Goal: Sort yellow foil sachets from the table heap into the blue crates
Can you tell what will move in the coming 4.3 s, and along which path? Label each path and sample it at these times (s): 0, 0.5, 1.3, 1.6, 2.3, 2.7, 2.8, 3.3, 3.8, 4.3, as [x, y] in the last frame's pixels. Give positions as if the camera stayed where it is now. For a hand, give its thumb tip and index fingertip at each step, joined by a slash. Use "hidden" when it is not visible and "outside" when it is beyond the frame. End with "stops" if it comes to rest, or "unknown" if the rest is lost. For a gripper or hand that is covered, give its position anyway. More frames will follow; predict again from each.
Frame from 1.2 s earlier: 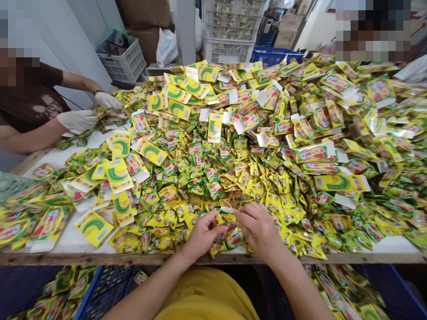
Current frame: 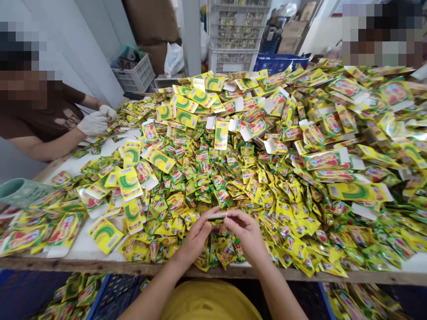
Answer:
small yellow printed carton: [219, 228] [212, 216] [213, 220] [214, 220] [160, 242] hidden hidden hidden hidden hidden
small yellow printed carton: [161, 161] [161, 161] [161, 161] [161, 161] [161, 161] [161, 161] [161, 161] [161, 161] [161, 161] [155, 155]
left hand: [214, 220]/[220, 210] [208, 206]/[207, 196] [210, 214]/[214, 207] [211, 215]/[215, 212] [161, 234]/[168, 228] [159, 284]/[161, 288] [205, 261]/[206, 267] [216, 249]/[216, 245] [205, 212]/[208, 214] [166, 158]/[146, 150]
right hand: [227, 219]/[227, 216] [214, 205]/[210, 202] [220, 215]/[214, 211] [220, 216]/[214, 213] [232, 256]/[241, 255] [226, 244]/[224, 246] [231, 243]/[229, 246] [227, 247]/[222, 249] [219, 233]/[224, 237] unknown

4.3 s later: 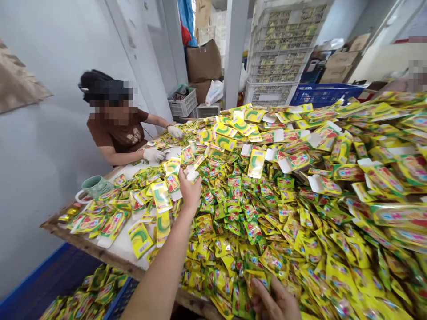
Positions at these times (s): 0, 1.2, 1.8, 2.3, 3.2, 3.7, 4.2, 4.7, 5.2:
small yellow printed carton: [192, 174] [245, 289] [244, 297] [244, 297] [241, 297] [242, 294] hidden hidden hidden
small yellow printed carton: [161, 196] [161, 196] [161, 196] [161, 196] [161, 196] [161, 196] [161, 196] [164, 199] [220, 245]
yellow foil sachet: hidden hidden hidden hidden hidden hidden [253, 233] [262, 244] [263, 237]
left hand: [202, 178]/[187, 169] [255, 309]/[254, 294] [240, 279]/[251, 277] [242, 280]/[246, 277] [242, 285]/[246, 283] [250, 307]/[262, 296] unknown

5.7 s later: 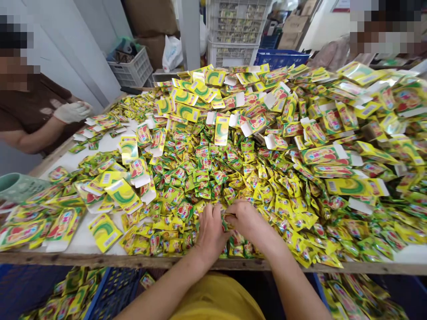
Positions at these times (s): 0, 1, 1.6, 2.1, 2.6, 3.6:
small yellow printed carton: [222, 222] [208, 233] [210, 242] [210, 236] [213, 243] hidden
left hand: [222, 226]/[223, 208] [209, 232]/[212, 222] [207, 237]/[208, 230] [205, 226]/[209, 220] [211, 240]/[216, 232] [95, 280]/[98, 281]
right hand: [229, 215]/[229, 222] [212, 226]/[210, 225] [217, 236]/[214, 235] [214, 224]/[211, 221] [220, 233]/[214, 231] [256, 222]/[255, 214]

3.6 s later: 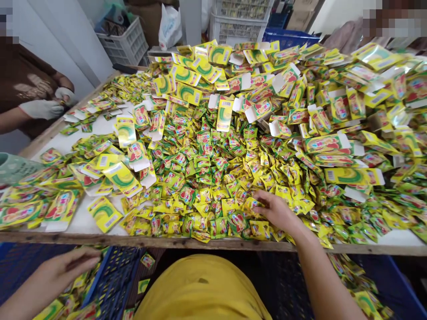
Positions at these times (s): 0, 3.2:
left hand: [97, 258]/[101, 259] outside
right hand: [255, 206]/[254, 200] [159, 242]/[147, 242]

